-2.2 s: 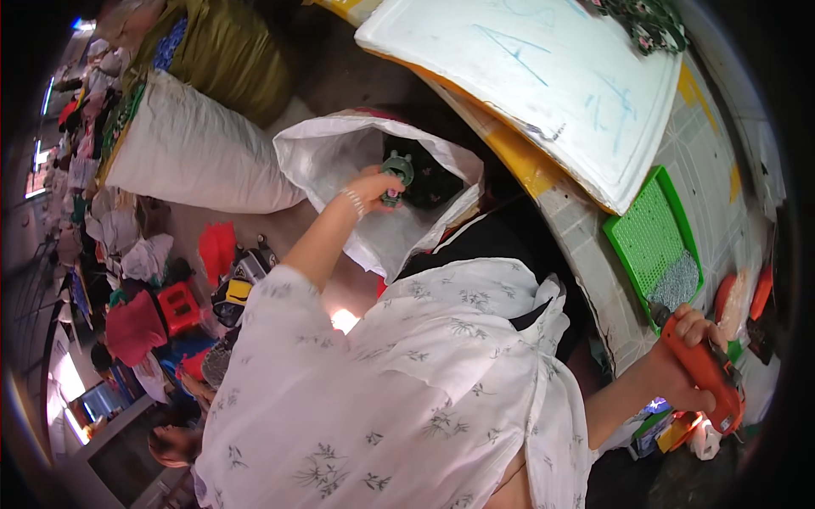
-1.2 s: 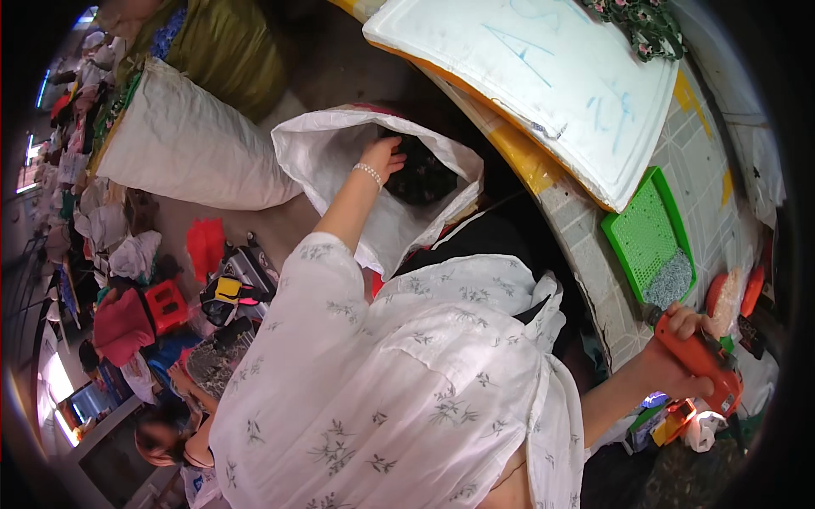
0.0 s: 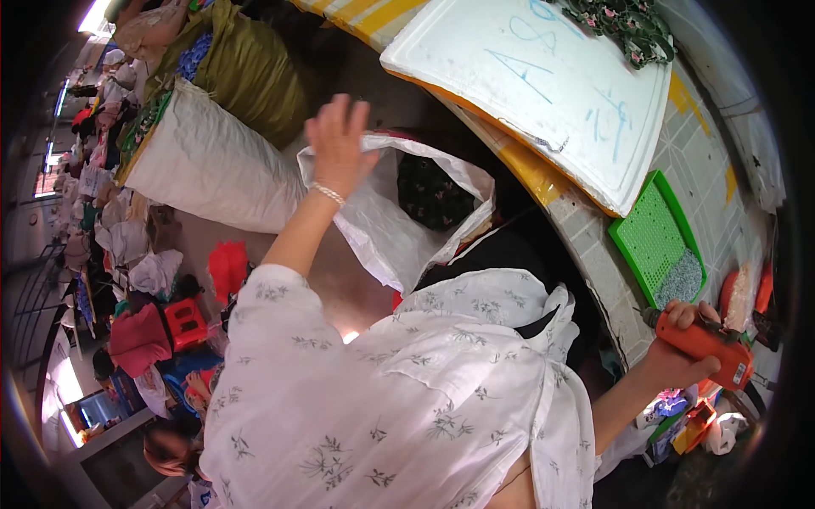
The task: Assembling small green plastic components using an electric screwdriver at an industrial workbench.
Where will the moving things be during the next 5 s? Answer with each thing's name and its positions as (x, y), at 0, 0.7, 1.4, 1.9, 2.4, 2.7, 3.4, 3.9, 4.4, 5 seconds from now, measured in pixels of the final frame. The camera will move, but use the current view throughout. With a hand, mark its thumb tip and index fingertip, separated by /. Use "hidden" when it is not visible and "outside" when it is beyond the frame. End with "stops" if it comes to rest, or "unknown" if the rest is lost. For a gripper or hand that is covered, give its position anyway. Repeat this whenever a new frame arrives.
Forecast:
orange electric screwdriver: (704, 346) (697, 344) (701, 337) (705, 328) (704, 328) (704, 332) (699, 335) (694, 350) (694, 344) (695, 336)
brown paper sack with white lining: (397, 206) (385, 209) (349, 175) (356, 203) (357, 184) (393, 156) (397, 137) (385, 127) (388, 113) (388, 127)
left hand: (370, 155)/(355, 112) (398, 131)/(390, 127) (309, 89)/(301, 91) (335, 107)/(332, 109) (315, 76)/(319, 78) (320, 69)/(332, 66) (359, 103)/(315, 76) (411, 180)/(410, 180) (446, 149)/(441, 151) (460, 134)/(457, 138)
right hand: (713, 368)/(703, 298) (709, 364)/(696, 297) (717, 360)/(701, 294) (722, 352)/(705, 287) (719, 349)/(702, 285) (719, 353)/(702, 290) (713, 359)/(699, 294) (703, 370)/(694, 307) unknown

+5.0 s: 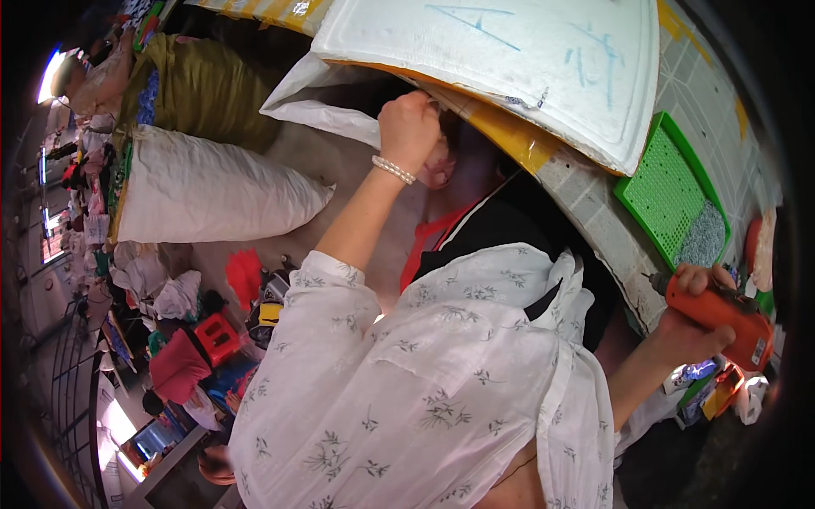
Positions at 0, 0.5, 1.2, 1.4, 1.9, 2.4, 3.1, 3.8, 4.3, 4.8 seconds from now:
brown paper sack with white lining: (350, 115) (372, 114) (363, 117) (367, 123) (348, 134) (343, 150) (303, 171) (295, 132) (349, 120) (368, 123)
left hand: (429, 105)/(427, 110) (375, 72)/(375, 70) (325, 95)/(327, 96) (329, 104)/(332, 109) (305, 138)/(309, 143) (266, 175)/(272, 176) (184, 196)/(189, 193) (189, 144)/(189, 147) (353, 102)/(350, 118) (394, 151)/(381, 117)
right hand: (730, 350)/(718, 265) (728, 356)/(719, 273) (725, 359)/(718, 276) (723, 364)/(717, 282) (725, 357)/(717, 277) (728, 350)/(718, 271) (730, 338)/(717, 263) (723, 345)/(713, 272) (720, 339)/(711, 269) (719, 347)/(710, 276)

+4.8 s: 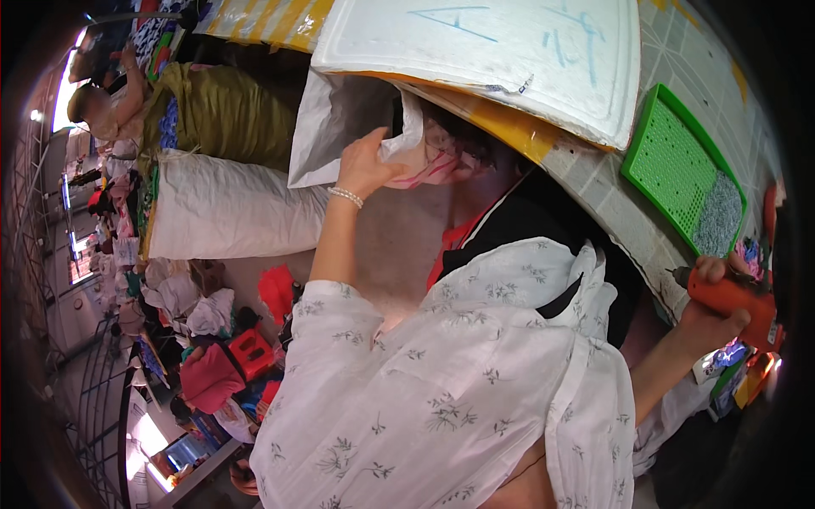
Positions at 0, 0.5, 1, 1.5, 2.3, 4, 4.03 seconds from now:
orange electric screwdriver: (735, 303) (739, 298) (743, 292) (751, 292) (753, 285) (755, 263) (755, 262)
brown paper sack with white lining: (379, 134) (380, 116) (405, 143) (394, 139) (418, 127) (406, 142) (405, 143)
left hand: (407, 158)/(391, 126) (391, 108)/(383, 110) (490, 211)/(490, 198) (460, 191)/(443, 165) (356, 126)/(353, 118) (477, 209)/(479, 205) (477, 208)/(478, 204)
right hand: (745, 326)/(731, 250) (750, 319)/(734, 246) (756, 310)/(738, 239) (761, 311)/(743, 239) (764, 305)/(745, 236) (771, 278)/(754, 227) (771, 277)/(754, 226)

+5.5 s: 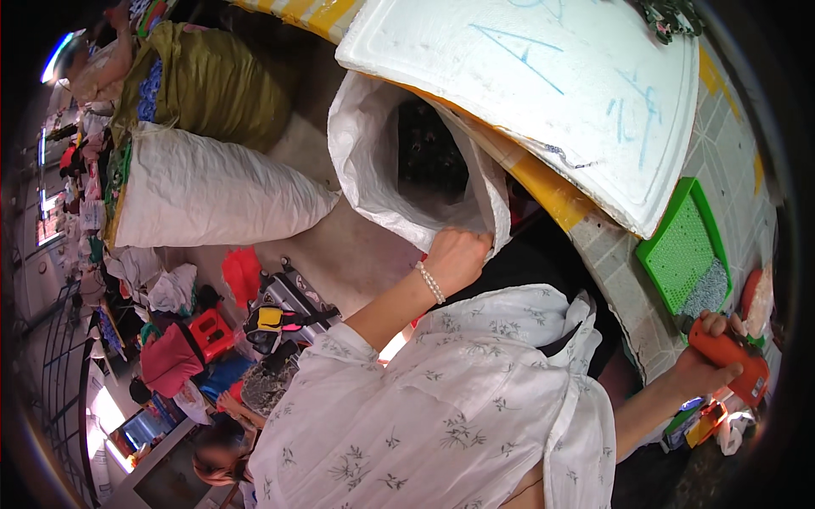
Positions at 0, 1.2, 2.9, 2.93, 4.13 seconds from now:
orange electric screwdriver: (727, 356) (729, 345) (740, 350) (742, 349) (741, 318)
brown paper sack with white lining: (418, 163) (464, 183) stops
green plastic ring-shaped toy part: hidden hidden (674, 73) (663, 95) (652, 296)
left hand: (476, 254)/(476, 247) (537, 32)/(521, 14) (675, 48)/(677, 72) (667, 69)/(670, 93) (652, 320)/(657, 281)
right hand: (736, 375)/(732, 317) (728, 357)/(727, 308) (739, 353)/(737, 303) (740, 349)/(739, 304) (742, 336)/(735, 271)

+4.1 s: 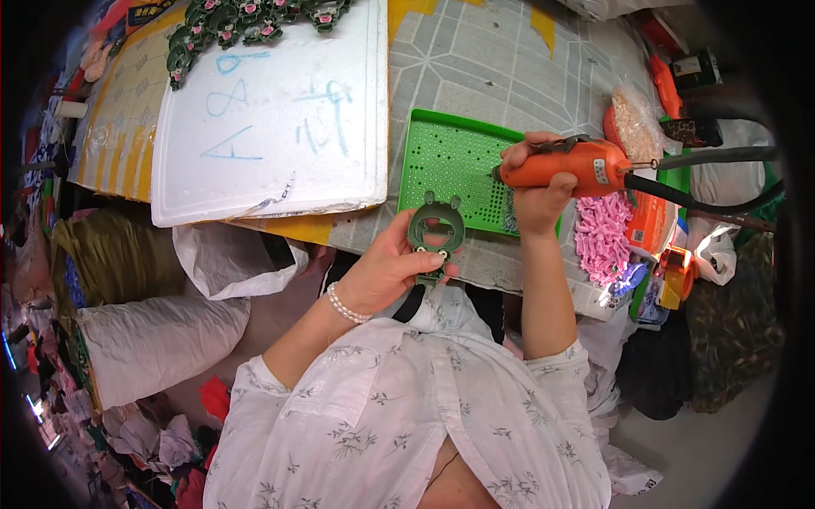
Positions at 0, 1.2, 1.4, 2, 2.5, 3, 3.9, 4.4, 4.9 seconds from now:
orange electric screwdriver: (567, 168) (588, 179) (606, 233) (574, 310) (591, 314) (601, 295) (586, 195) (586, 208) (574, 204)
green plastic ring-shaped toy part: (436, 235) (436, 224) (437, 223) (437, 225) (440, 229) (438, 231) (465, 212) (472, 223) (468, 232)
left hand: (442, 256)/(441, 218) (417, 249)/(433, 203) (431, 262)/(433, 204) (451, 257)/(437, 210) (452, 265)/(445, 215) (450, 270)/(441, 212) (470, 265)/(489, 169) (476, 272)/(500, 191) (476, 280)/(492, 190)
right hand: (573, 184)/(530, 135) (607, 205)/(551, 138) (637, 290)/(576, 173) (602, 378)/(545, 251) (621, 391)/(569, 263) (624, 359)/(577, 233) (508, 218)/(529, 183) (511, 223)/(527, 191) (504, 221)/(518, 186)

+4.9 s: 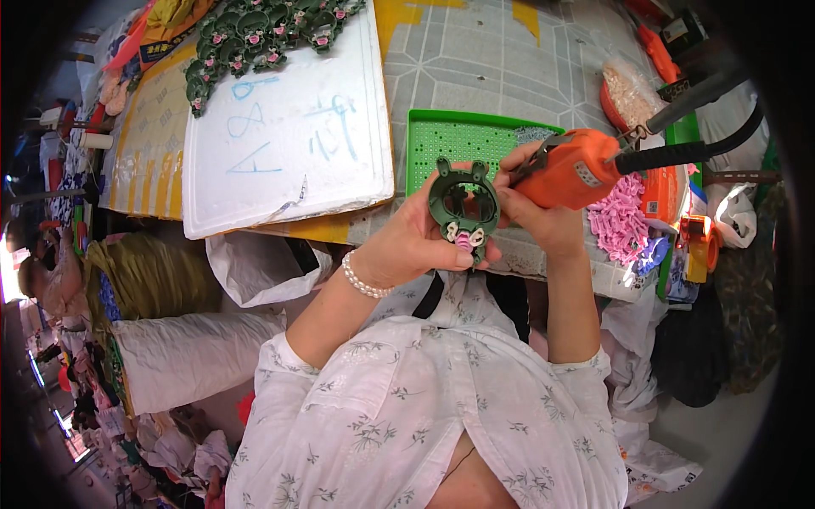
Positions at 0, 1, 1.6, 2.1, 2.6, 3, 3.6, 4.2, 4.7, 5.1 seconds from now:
orange electric screwdriver: (565, 171) (601, 177) (600, 180) (604, 184) (618, 248) (591, 268) (584, 270) (576, 270) (569, 278) (604, 271)
green plastic ring-shaped toy part: (463, 210) (449, 209) (464, 229) (452, 207) (462, 208) (465, 209) (464, 210) (469, 213) (467, 212) (461, 213)
left hand: (475, 254)/(483, 170) (471, 240)/(462, 191) (475, 252)/(472, 207) (473, 237)/(461, 196) (478, 235)/(470, 201) (485, 236)/(477, 201) (490, 239)/(476, 205) (490, 242)/(477, 203) (489, 238)/(472, 209) (486, 241)/(478, 202)
right hand: (499, 197)/(508, 162) (530, 180)/(544, 156) (532, 184)/(546, 159) (546, 183)/(555, 155) (651, 304)/(585, 189) (613, 330)/(562, 211) (601, 324)/(555, 213) (581, 322)/(543, 220) (561, 324)/(528, 232) (630, 332)/(583, 222)

